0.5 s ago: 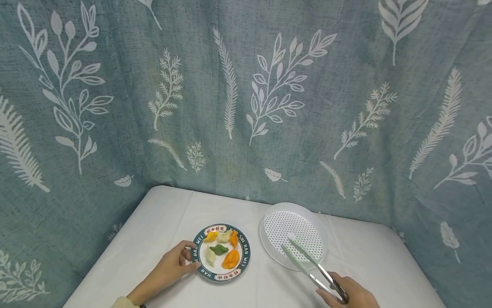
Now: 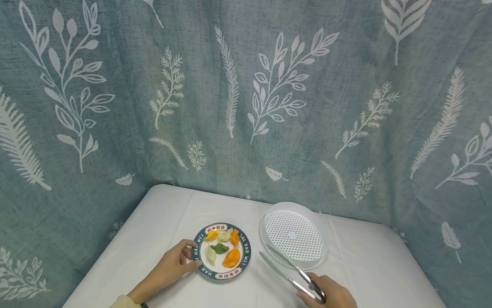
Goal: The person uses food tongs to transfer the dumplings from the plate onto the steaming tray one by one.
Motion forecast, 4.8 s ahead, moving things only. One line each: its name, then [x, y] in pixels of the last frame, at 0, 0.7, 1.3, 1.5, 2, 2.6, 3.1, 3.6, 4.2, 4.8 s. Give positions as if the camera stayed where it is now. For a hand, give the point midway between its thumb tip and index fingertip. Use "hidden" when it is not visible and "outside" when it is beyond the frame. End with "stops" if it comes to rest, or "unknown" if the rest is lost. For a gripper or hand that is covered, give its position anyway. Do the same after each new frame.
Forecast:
metal tongs with green tips: [296, 276] [273, 273] [262, 262] [261, 262] [261, 259] [260, 259] [266, 256] [281, 254] [304, 249] [324, 245]
orange dumpling: [234, 238] [234, 238] [234, 238] [234, 238] [235, 235] [234, 234] [240, 230] [254, 226] [278, 218] [299, 215]
right hand: [303, 281] [281, 275] [270, 264] [268, 263] [269, 263] [266, 260] [274, 257] [286, 255] [310, 249] [326, 248]

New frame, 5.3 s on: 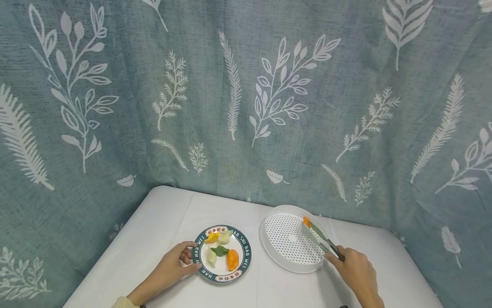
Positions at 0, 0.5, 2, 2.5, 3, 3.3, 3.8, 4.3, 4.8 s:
metal tongs with green tips: [329, 248] [329, 247] [282, 270] [266, 281] [272, 280] [269, 279] [265, 279] stops
right hand: [334, 255] [335, 255] [288, 271] [273, 281] [278, 281] [274, 280] [270, 278] stops

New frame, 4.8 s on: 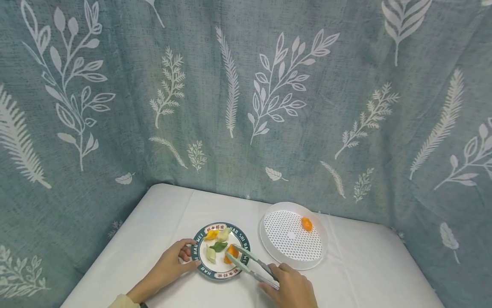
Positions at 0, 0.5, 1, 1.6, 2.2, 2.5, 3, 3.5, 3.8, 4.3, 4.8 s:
metal tongs with green tips: [262, 273] [254, 258] [250, 251] [256, 250] [278, 243] [296, 241] [319, 239] [322, 236] [322, 236] [318, 234] [309, 242]
green dumpling: [219, 246] [219, 246] [220, 245] [222, 239] [241, 226] [260, 222] [287, 219] [294, 218] stops
right hand: [268, 273] [261, 260] [258, 252] [264, 250] [285, 244] [301, 241] [323, 239] [326, 237] [324, 237] [323, 234] [312, 241]

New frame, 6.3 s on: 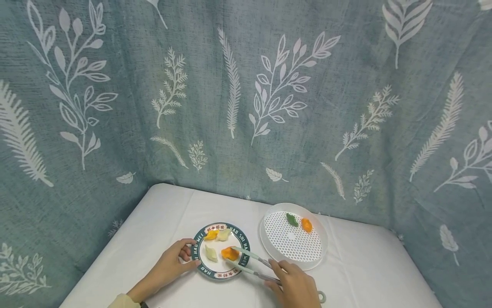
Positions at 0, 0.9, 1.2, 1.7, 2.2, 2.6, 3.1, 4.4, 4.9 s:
metal tongs with green tips: [264, 269] [257, 262] [257, 262] [269, 260] [284, 256] [298, 255] [310, 252] [324, 250] [324, 248]
orange dumpling: [230, 253] [229, 244] [229, 244] [238, 239] [252, 230] [268, 227] [283, 226] [300, 230] [298, 230]
right hand: [271, 269] [266, 260] [266, 260] [275, 259] [288, 254] [302, 252] [315, 251] [327, 253] [329, 250]

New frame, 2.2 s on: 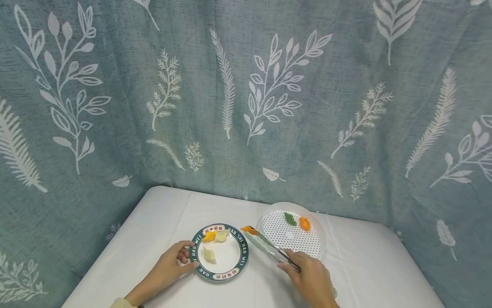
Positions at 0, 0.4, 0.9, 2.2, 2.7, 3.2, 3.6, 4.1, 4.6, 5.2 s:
metal tongs with green tips: [282, 256] [296, 254] [308, 251] [322, 248] [322, 247] [311, 247] [295, 254] [272, 259] [256, 269] [245, 272]
orange dumpling: [250, 230] [265, 227] [281, 225] [297, 229] stops
right hand: [286, 253] [300, 251] [313, 250] [326, 252] [327, 248] [316, 247] [299, 252] [280, 260] [264, 269] [255, 272]

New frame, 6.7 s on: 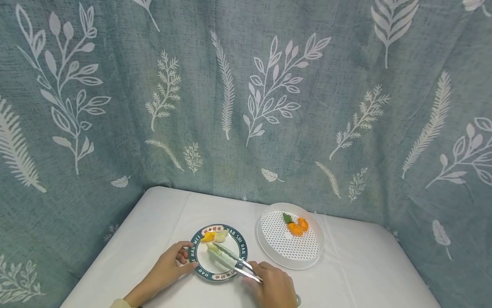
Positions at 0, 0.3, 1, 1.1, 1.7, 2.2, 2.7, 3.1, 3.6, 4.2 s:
metal tongs with green tips: [243, 268] [252, 261] [271, 253] [275, 252] [293, 243] [300, 238] [299, 236] [298, 237] [298, 237] [285, 239]
pale white dumpling: [213, 248] [222, 240] [241, 230] [244, 228] [265, 217] [276, 215] [277, 216] stops
right hand: [252, 266] [258, 261] [277, 252] [279, 251] [298, 242] [305, 238] [304, 239] [303, 239] [304, 238] [289, 236]

